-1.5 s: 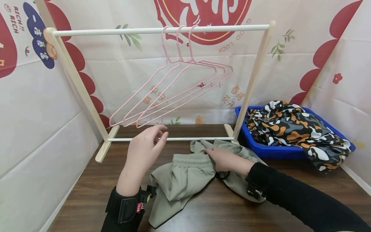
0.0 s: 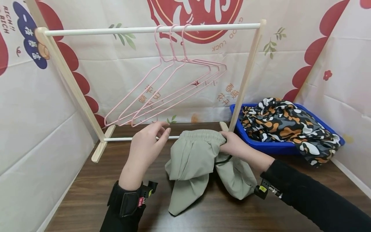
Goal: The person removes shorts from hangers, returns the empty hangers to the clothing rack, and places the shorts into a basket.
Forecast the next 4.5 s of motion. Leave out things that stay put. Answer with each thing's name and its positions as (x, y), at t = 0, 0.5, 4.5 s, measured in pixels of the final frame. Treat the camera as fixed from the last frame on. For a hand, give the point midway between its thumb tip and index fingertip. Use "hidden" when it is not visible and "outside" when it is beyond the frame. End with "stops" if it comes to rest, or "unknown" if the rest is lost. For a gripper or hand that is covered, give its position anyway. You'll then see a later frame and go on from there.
khaki green drawstring shorts: (206, 162) (209, 155) hidden
left hand: (175, 128) (182, 127) (200, 128)
right hand: (219, 142) (228, 135) unknown

